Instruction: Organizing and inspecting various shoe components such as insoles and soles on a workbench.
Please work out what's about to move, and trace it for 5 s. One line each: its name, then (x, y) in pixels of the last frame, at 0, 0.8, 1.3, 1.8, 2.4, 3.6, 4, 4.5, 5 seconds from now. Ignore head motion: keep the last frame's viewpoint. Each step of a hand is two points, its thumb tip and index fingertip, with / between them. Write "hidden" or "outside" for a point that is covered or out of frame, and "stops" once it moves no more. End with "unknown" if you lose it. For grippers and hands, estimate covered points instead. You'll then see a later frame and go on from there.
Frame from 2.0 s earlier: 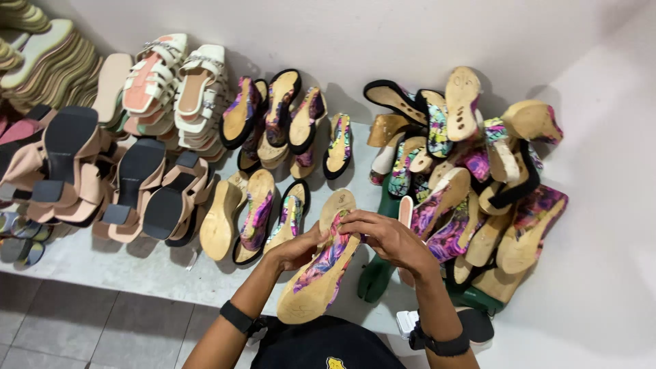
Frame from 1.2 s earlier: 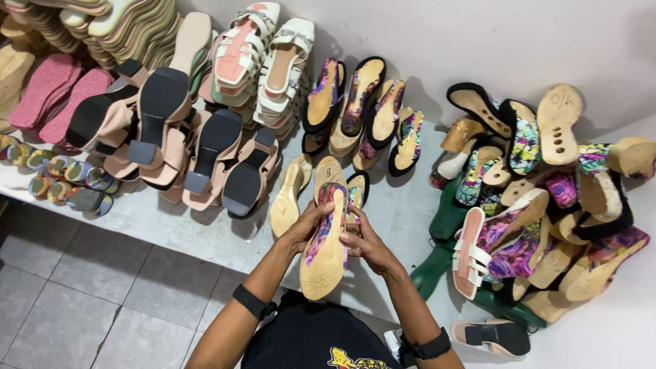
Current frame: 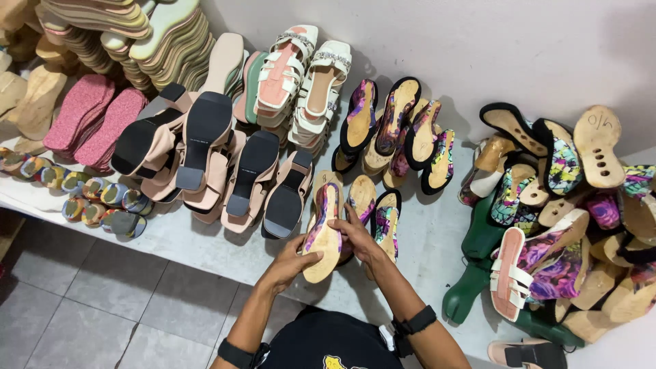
stacked pair of purple floral wedge soles: (324, 228) (326, 222) (324, 222) (331, 216) stops
black-edged floral wedge sole with holes: (650, 243) (650, 243) (650, 243) (650, 243) (650, 243) (650, 243) outside (582, 228) (534, 226)
left hand: (321, 254)/(320, 239) (322, 245)/(320, 231) (322, 242)/(313, 231) (317, 275)/(307, 262) (444, 286)/(438, 276) outside outside/(640, 266) outside (613, 245)/(596, 233)
right hand: (331, 220)/(343, 201) (333, 220)/(341, 210) (333, 219)/(350, 210) (362, 232)/(375, 218) (503, 280)/(523, 269) outside outside outside outside

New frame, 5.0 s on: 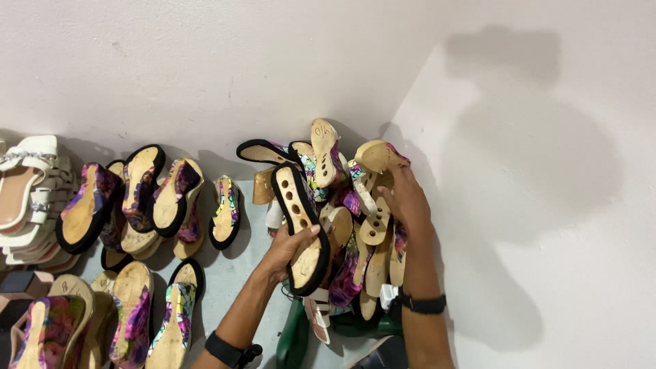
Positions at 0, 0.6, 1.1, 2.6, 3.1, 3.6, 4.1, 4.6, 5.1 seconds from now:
black-edged floral wedge sole with holes: (301, 228) (313, 223) (300, 228) (275, 317) (240, 334) (176, 353) (143, 356) (138, 360) (147, 314)
pink floral wooden wedge sole: (380, 157) (389, 154) (404, 182) (297, 288) (253, 284) (181, 298) (143, 303) (143, 306) (142, 286)
left hand: (316, 229)/(314, 220) (325, 234)/(318, 200) (287, 218)/(300, 208) (286, 335)/(275, 281) (239, 346)/(229, 296) (176, 332)/(153, 306) (133, 342)/(134, 301) (140, 334)/(146, 309) (148, 353)/(119, 309)
right hand: (379, 187)/(388, 166) (388, 173)/(390, 138) (397, 199)/(463, 150) (284, 259)/(317, 240) (256, 291)/(257, 274) (181, 305)/(185, 288) (146, 327)/(167, 293) (147, 325)/(157, 300) (165, 278)/(165, 284)

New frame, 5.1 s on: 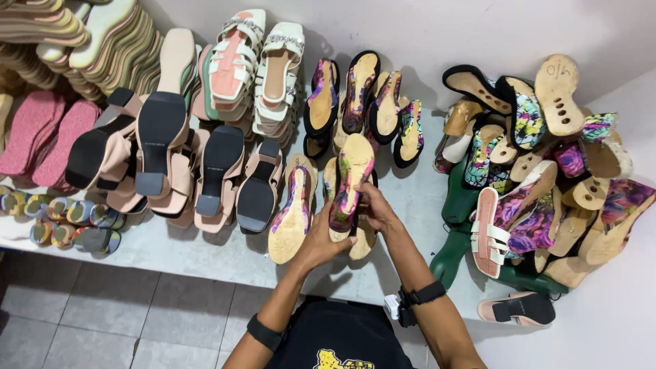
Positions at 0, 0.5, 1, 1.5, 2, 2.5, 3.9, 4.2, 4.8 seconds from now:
black-edged floral wedge sole with holes: (346, 210) (343, 207) (341, 203) (344, 201) (344, 200) (341, 202) (318, 219) stops
pink floral wooden wedge sole: (350, 186) (344, 175) (344, 170) (348, 171) (348, 169) (343, 171) (323, 180) stops
purple floral wedge sole marked 0/4: (559, 95) (559, 95) (559, 95) (559, 95) (559, 95) (559, 95) (559, 95) (562, 117) (554, 117)
left hand: (355, 241)/(329, 198) (359, 239)/(330, 191) (353, 226)/(326, 191) (353, 219)/(327, 195) (345, 213)/(328, 192) (356, 227)/(323, 197) (537, 197)/(519, 185) (587, 146)/(547, 144) (577, 159)/(539, 137)
right hand: (358, 186)/(348, 190) (348, 180)/(346, 183) (346, 183)/(344, 177) (344, 182)/(346, 174) (345, 179)/(345, 174) (347, 182)/(351, 178) (582, 235)/(573, 224) (611, 224)/(581, 213) (605, 205)/(573, 198)

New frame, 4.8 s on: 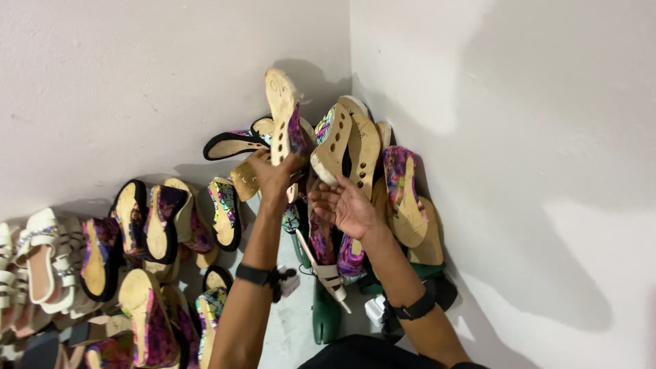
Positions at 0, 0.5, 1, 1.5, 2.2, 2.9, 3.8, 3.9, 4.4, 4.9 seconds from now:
purple floral wedge sole marked 0/4: (286, 118) (214, 222) (236, 284) (255, 304) (265, 312) (268, 318) (280, 340) (279, 338) (275, 350) (259, 343)
white-edged turquoise floral wedge sole: (331, 142) (321, 166) (274, 260) (251, 303) (255, 306) (268, 305) (274, 312) (276, 313) (257, 308) (233, 301)
left hand: (296, 156)/(269, 153) (168, 243)/(132, 245) (219, 289)/(200, 273) (236, 315)/(207, 279) (258, 323)/(214, 280) (249, 321)/(233, 275) (243, 304)/(260, 277) (250, 310)/(255, 274) (242, 312)/(239, 273) (171, 294)/(222, 272)
right hand: (343, 176)/(321, 187) (332, 212)/(334, 188) (268, 240)/(275, 223) (200, 304)/(208, 277) (186, 304)/(208, 278) (209, 303)/(237, 273) (220, 279)/(246, 272) (219, 275)/(249, 269) (215, 271)/(230, 255) (197, 319)/(187, 272)

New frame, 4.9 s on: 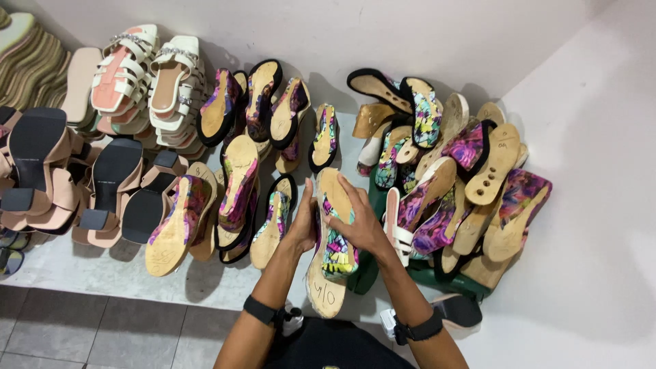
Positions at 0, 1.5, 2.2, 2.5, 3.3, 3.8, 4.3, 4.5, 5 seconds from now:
purple floral wedge sole marked 0/4: (326, 269) (302, 231) (326, 152) (325, 125) (329, 119) (327, 122) (328, 119) (329, 121) (326, 126)
white-edged turquoise floral wedge sole: (337, 222) (319, 195) (340, 122) (334, 101) (335, 99) (333, 102) (334, 99) (335, 100) (330, 104)
left hand: (305, 182)/(340, 193) (321, 227)/(310, 208) (335, 165)/(318, 151) (319, 156)/(310, 154) (325, 157)/(315, 150) (325, 158)/(311, 154) (327, 155)/(308, 150) (325, 154)/(309, 149) (323, 158)/(313, 151)
right hand: (326, 217)/(340, 175) (330, 218)/(330, 205) (344, 147)/(341, 140) (337, 122)/(335, 125) (333, 119)/(333, 120) (332, 123)/(340, 126) (343, 130)/(343, 134) (350, 135)/(337, 141) (343, 141)/(333, 143)

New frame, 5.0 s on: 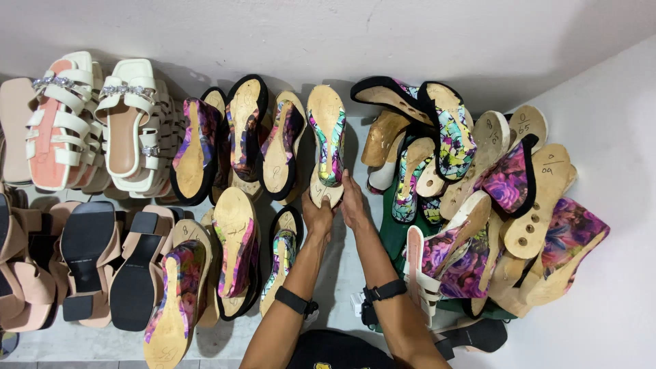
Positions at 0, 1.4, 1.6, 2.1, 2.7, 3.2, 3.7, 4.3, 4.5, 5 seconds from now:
black-edged turquoise and yellow floral wedge sole: (450, 131) (450, 131) (450, 131) (450, 131) (447, 138) (448, 130) (341, 207) (328, 213) (325, 214) (305, 263)
black-edged purple and turquoise wedge sole: (391, 97) (391, 97) (391, 97) (391, 97) (391, 97) (391, 97) (391, 97) (397, 99) (399, 101) (422, 203)
left hand: (326, 197)/(314, 186) (327, 199)/(311, 187) (328, 203)/(300, 198) (344, 229)/(318, 216) (384, 239)/(382, 234) (384, 206)/(383, 205) (373, 213)/(364, 200) (339, 209)/(340, 204) (330, 208)/(340, 209) (309, 262)/(310, 243)
right hand: (348, 171)/(336, 169) (346, 167)/(331, 174) (349, 170)/(335, 174) (356, 207)/(354, 200) (446, 177)/(481, 168) (458, 170)/(486, 162) (412, 170)/(410, 167) (427, 101)/(418, 116) (429, 104)/(421, 116) (464, 180)/(448, 161)

